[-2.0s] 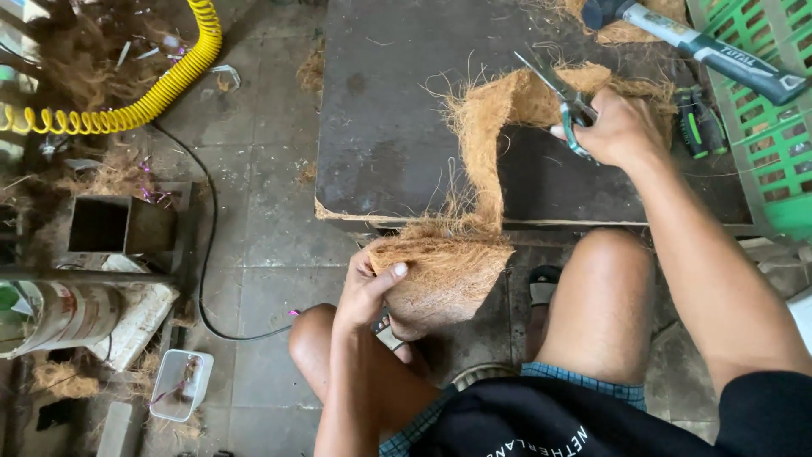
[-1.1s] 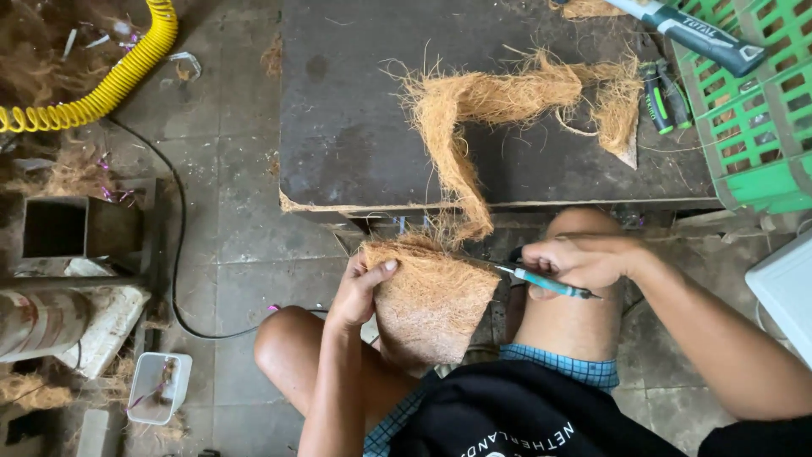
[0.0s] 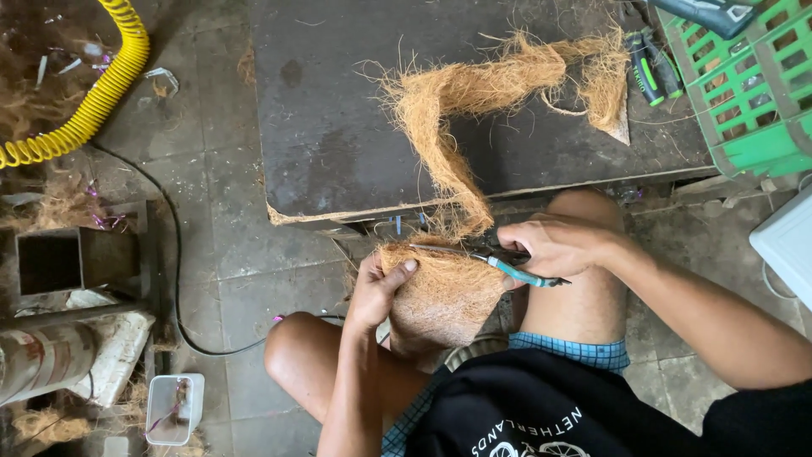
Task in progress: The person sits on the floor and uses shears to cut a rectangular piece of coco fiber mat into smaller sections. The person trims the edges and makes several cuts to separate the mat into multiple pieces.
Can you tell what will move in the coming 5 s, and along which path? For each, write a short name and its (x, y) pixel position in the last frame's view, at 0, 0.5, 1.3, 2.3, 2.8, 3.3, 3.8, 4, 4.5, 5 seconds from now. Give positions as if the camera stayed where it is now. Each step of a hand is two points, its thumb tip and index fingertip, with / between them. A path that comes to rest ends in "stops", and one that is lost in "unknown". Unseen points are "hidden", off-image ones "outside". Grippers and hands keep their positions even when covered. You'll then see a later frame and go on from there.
large folded coco fiber mat: (447, 294) (450, 295) (416, 286) (378, 239) (390, 228) (391, 184) stops
teal-handled shears: (492, 260) (493, 262) (494, 108) (490, 98) stops
frayed coco fiber offcut strip: (447, 102) (447, 102) (458, 53) (453, 40) stops
left hand: (416, 264)/(416, 264) (428, 263)/(427, 264) (364, 257)/(367, 242) (350, 156)/(289, 146) (348, 158)/(339, 152) (363, 222)/(352, 191) (307, 211)/(249, 185) (339, 221)/(323, 190) (408, 235)/(366, 192) (410, 227)/(401, 214)
right hand: (500, 288)/(524, 257) (498, 288)/(523, 260) (484, 139)/(517, 114) (436, 229)/(388, 229) (391, 294)/(394, 226) (454, 195)/(455, 198) (500, 141)/(496, 129) (493, 142)/(497, 122) (494, 151)/(493, 128) (440, 260)/(430, 222)

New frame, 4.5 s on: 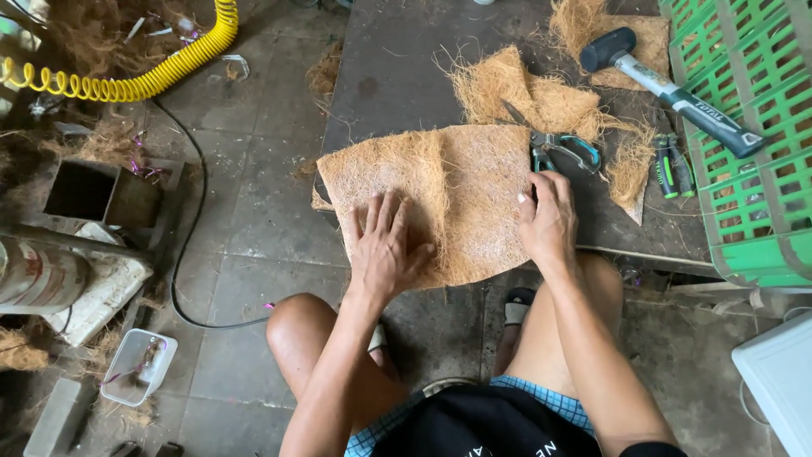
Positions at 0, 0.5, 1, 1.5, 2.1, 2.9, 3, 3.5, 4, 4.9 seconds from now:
large folded coco fiber mat: (431, 203) (436, 199) (430, 201) (431, 199) (430, 202) (433, 201) (433, 202) (431, 184) (442, 165) (447, 172)
left hand: (434, 248)/(407, 201) (436, 243)/(430, 230) (411, 231)/(413, 228) (408, 226)/(411, 225) (387, 220)/(390, 223) (376, 220)/(377, 222) (380, 217)/(381, 220) (326, 217)/(325, 219) (260, 211)/(260, 215) (247, 207)/(249, 195)
right hand: (526, 197)/(529, 178) (456, 277)/(456, 242) (447, 288)/(452, 249) (446, 261)/(448, 253) (484, 223)/(483, 226) (470, 212)/(474, 214) (442, 225)/(449, 211) (499, 187)/(501, 177) (580, 157)/(587, 146) (638, 189)/(654, 178)

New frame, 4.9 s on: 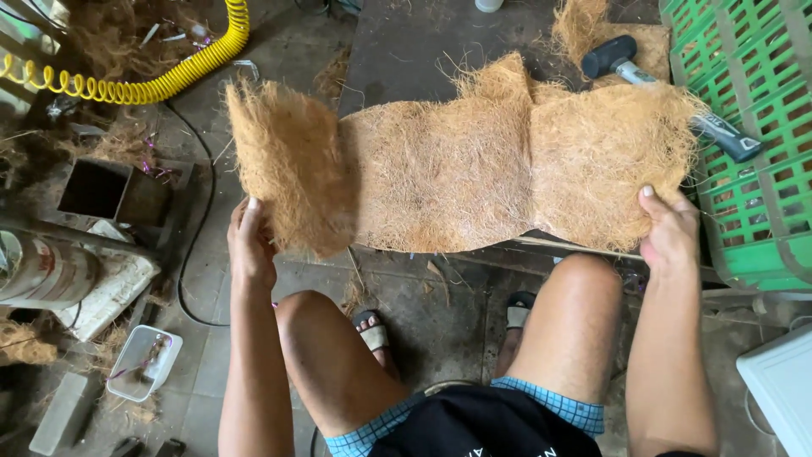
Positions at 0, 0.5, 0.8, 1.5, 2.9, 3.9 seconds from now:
large folded coco fiber mat: (450, 171) (465, 175) (434, 161) (434, 172) (442, 177) (449, 175)
left hand: (256, 201)/(258, 191) (368, 203)/(366, 195) (426, 207)/(431, 194) (437, 207)/(441, 200) (401, 125)/(401, 74) (407, 108)/(417, 110)
right hand: (639, 192)/(656, 181) (582, 179)/(622, 153) (467, 207)/(469, 168) (459, 214)/(451, 205) (439, 249)/(442, 228) (410, 213)/(419, 202)

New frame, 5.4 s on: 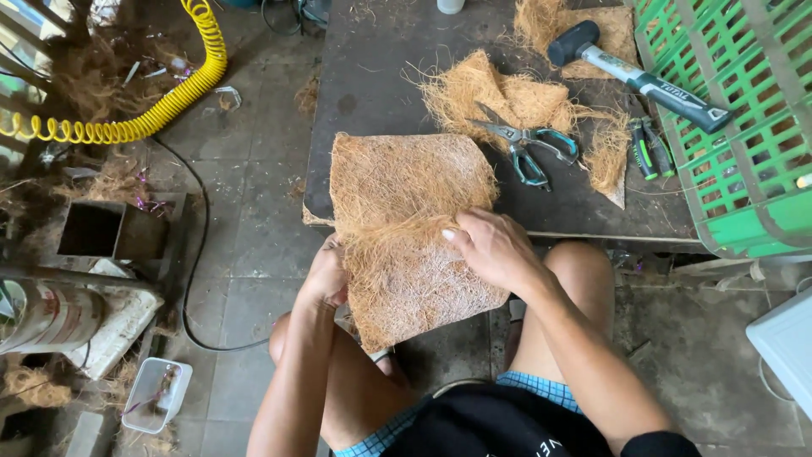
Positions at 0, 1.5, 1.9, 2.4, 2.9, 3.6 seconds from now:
left hand: (358, 243)/(362, 235) (379, 252)/(379, 247) (373, 257)/(372, 250) (373, 254)/(372, 250) (363, 240)/(362, 233) (362, 240)/(342, 251)
right hand: (454, 234)/(453, 236) (458, 242)/(481, 205) (457, 234)/(466, 218) (492, 217)/(500, 203) (508, 249)/(506, 240) (481, 220)/(477, 206)

